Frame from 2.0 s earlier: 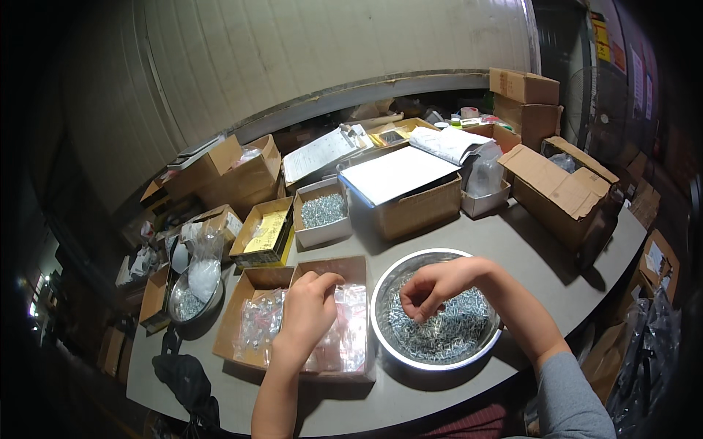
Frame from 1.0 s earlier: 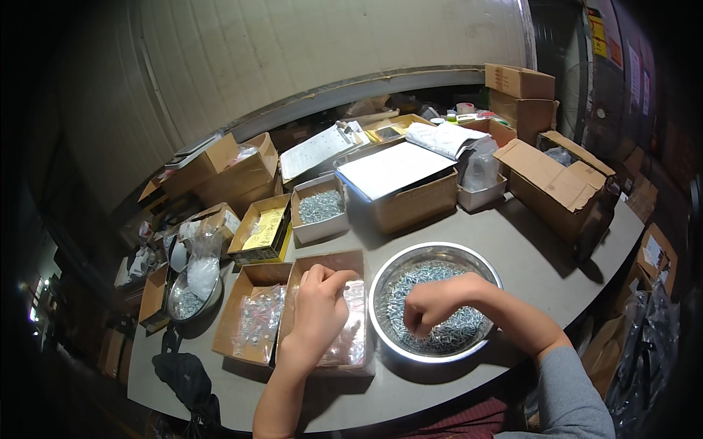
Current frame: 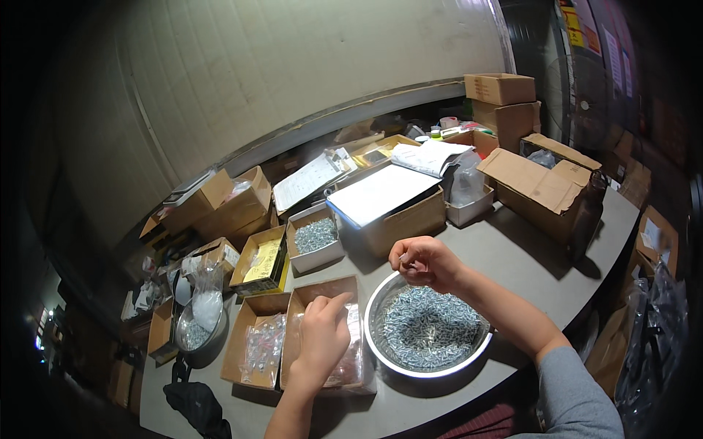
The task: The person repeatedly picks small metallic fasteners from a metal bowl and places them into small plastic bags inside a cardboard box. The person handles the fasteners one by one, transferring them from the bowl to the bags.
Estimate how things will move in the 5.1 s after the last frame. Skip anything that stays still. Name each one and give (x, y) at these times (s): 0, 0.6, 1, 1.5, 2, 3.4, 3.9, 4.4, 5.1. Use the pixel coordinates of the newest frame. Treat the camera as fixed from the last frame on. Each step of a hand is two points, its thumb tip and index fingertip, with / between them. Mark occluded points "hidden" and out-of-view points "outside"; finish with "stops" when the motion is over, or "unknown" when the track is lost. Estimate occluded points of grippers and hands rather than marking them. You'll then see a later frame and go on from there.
small clear zip bag: hidden hidden hidden hidden (407, 341) (405, 337) (408, 331) (393, 338) hidden
handful of small metal screws: (413, 264) (439, 256) (438, 339) (438, 318) (439, 315) (405, 332) (409, 336) (394, 346) hidden
left hand: (340, 315)/(347, 296) (357, 317)/(364, 303) (373, 327)/(380, 312) (388, 323)/(384, 321) (413, 335)/(409, 332) (420, 349)/(417, 328) (408, 343)/(407, 327) (388, 329)/(383, 326) (258, 304)/(255, 300)
right hand: (401, 257)/(395, 265) (436, 225)/(428, 231) (423, 329)/(429, 340) (428, 301)/(419, 316) (435, 291)/(423, 301) (415, 338)/(401, 330) (421, 329)/(417, 319) (399, 337)/(393, 321) (423, 342)/(425, 330)

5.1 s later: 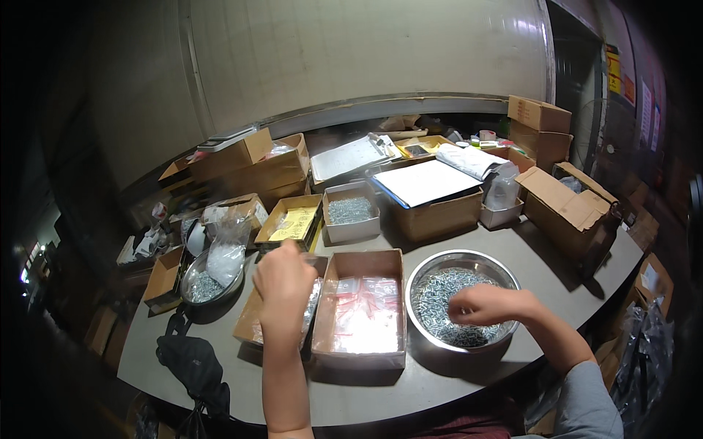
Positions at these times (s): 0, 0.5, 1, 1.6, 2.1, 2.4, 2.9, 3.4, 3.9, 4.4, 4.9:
small clear zip bag: hidden hidden hidden hidden (388, 286) (390, 286) (390, 287) (401, 294) (441, 319) (451, 321) (451, 323)
left hand: (300, 260)/(297, 255) (351, 310)/(346, 304) (350, 297)/(349, 295) (385, 281)/(381, 279) (385, 287)/(387, 280) (385, 287)/(386, 281) (384, 288)/(390, 281) (404, 291)/(399, 288) (443, 314)/(444, 308) (455, 324)/(445, 322) (463, 330)/(453, 322)
right hand: (456, 323)/(457, 314) (476, 340)/(469, 335) (477, 293)/(465, 297) (471, 304)/(461, 298) (474, 304)/(466, 296) (475, 294)/(464, 294) (473, 298)/(463, 295) (474, 299)/(468, 293) (476, 298)/(469, 288) (479, 319)/(469, 301) (476, 319)/(467, 303)

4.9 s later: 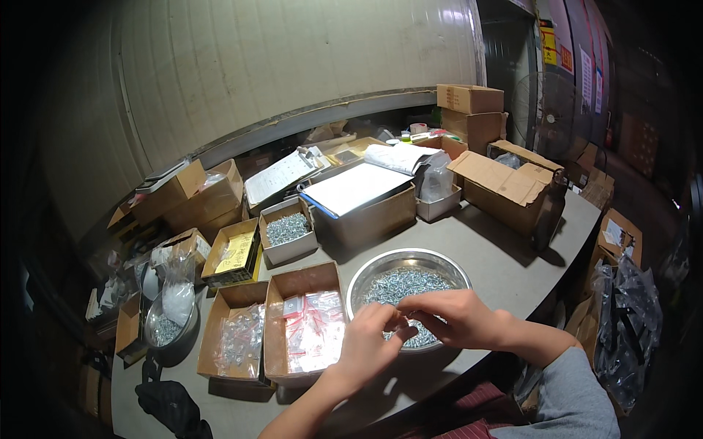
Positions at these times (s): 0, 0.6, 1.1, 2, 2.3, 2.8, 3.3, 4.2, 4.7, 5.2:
small clear zip bag: (397, 326) (398, 325) (399, 317) (377, 310) hidden hidden hidden hidden hidden hidden
small clear zip bag: hidden hidden hidden hidden hidden hidden (319, 307) (325, 309) (367, 307) (375, 311)
handful of small metal screws: hidden hidden (400, 322) (377, 318) hidden hidden hidden hidden hidden hidden
left hand: (410, 331)/(398, 325) (410, 329)/(404, 315) (391, 310)/(389, 307) (360, 296)/(355, 294) (233, 286)/(227, 289) (322, 335)/(320, 326) (320, 308)/(318, 306) (323, 307)/(321, 310) (365, 301)/(367, 311) (373, 307)/(372, 302)
right hand: (421, 319)/(405, 304) (421, 324)/(406, 313) (409, 320)/(409, 305) (390, 310)/(395, 308) (397, 325)/(402, 315) (413, 342)/(410, 338) (404, 303)/(392, 304) (396, 294)/(391, 300) (375, 303)/(376, 312) (381, 312)/(375, 316)

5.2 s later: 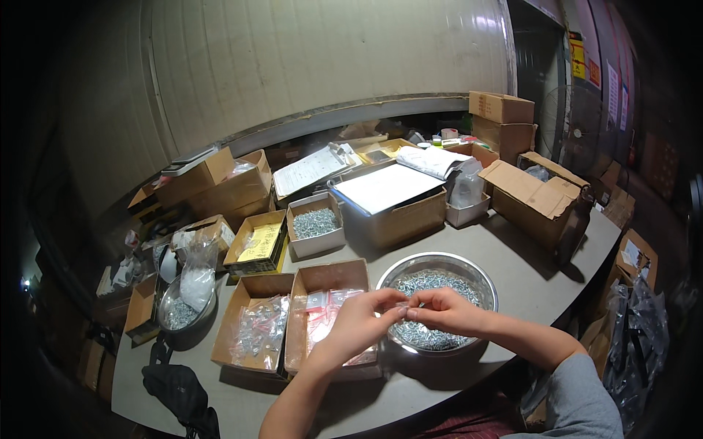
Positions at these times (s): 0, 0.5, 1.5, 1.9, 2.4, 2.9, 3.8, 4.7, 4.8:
small clear zip bag: (402, 312) (406, 310) (419, 323) (415, 323) (414, 320) (417, 317) (411, 310) (410, 321) (412, 322)
handful of small metal screws: hidden hidden (442, 291) (429, 300) (418, 307) (416, 311) (410, 319) (410, 328) (411, 328)
left hand: (401, 308)/(400, 302) (400, 305)/(393, 304) (429, 327)/(419, 322) (427, 331)/(417, 321) (426, 329)/(416, 321) (420, 318)/(416, 302) (404, 302)/(403, 301) (403, 312)/(398, 310) (403, 313)/(399, 310)
right hand: (409, 313)/(401, 317) (415, 301)/(413, 311) (445, 269)/(436, 265) (430, 284)/(422, 279) (424, 294)/(414, 284) (432, 317)/(426, 310) (424, 304)/(422, 283) (419, 318)/(420, 316) (420, 318)/(422, 316)

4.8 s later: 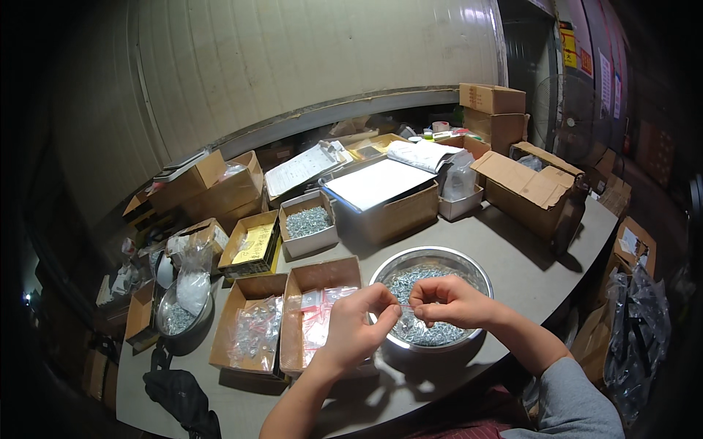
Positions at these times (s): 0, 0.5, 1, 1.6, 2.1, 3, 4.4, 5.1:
small clear zip bag: (405, 318) (405, 318) (406, 311) (427, 271) (396, 283) hidden hidden hidden
small clear zip bag: hidden hidden hidden hidden hidden hidden (350, 294) (393, 313)
handful of small metal screws: (405, 325) (405, 325) (406, 319) (427, 279) (393, 291) hidden hidden hidden
handful of small metal screws: hidden hidden hidden hidden hidden hidden (425, 297) (417, 320)
left hand: (396, 310)/(392, 307) (399, 309)/(394, 310) (397, 301)/(394, 301) (395, 305)/(397, 300) (379, 291)/(377, 293) (344, 347)/(334, 339) (347, 298)/(352, 288) (396, 319)/(389, 316)
right hand: (414, 314)/(416, 312) (412, 311)/(411, 302) (414, 306)/(422, 305) (438, 269)/(434, 277) (412, 279)/(408, 287) (438, 342)/(425, 335) (424, 288)/(412, 280) (415, 310)/(404, 311)

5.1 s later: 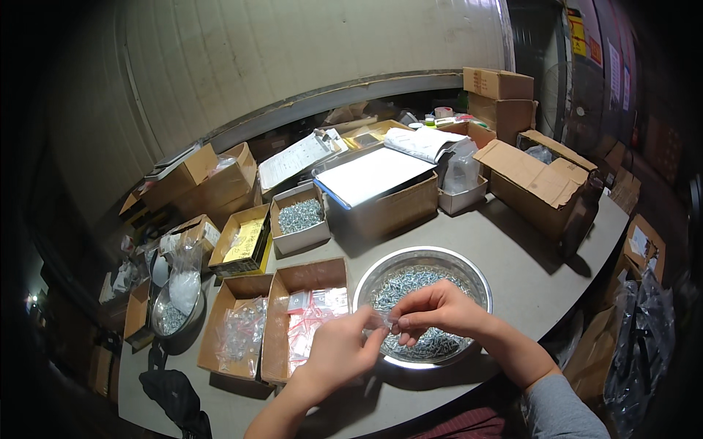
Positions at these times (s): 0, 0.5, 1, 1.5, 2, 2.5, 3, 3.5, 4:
small clear zip bag: (379, 323) (384, 329) (386, 334) (388, 330) (361, 314) (365, 317) (385, 327) stops
handful of small metal screws: (404, 331) (403, 334) (404, 321) (405, 309) (406, 297) (406, 302) (404, 308) (387, 319) hidden
left hand: (382, 329)/(376, 325) (383, 326)/(377, 335) (385, 339)/(384, 336) (381, 340)/(386, 319) (360, 316)/(359, 311) (371, 316)/(361, 319) (399, 328)/(380, 330) (404, 334)/(386, 322) (397, 332)/(387, 314)
right hand: (402, 322)/(391, 320) (399, 322)/(385, 319) (400, 328)/(386, 326) (397, 326)/(386, 324) (414, 283)/(396, 289) (412, 303)/(393, 294) (411, 302)/(397, 300) (407, 317)/(384, 306) (415, 324)/(394, 317)

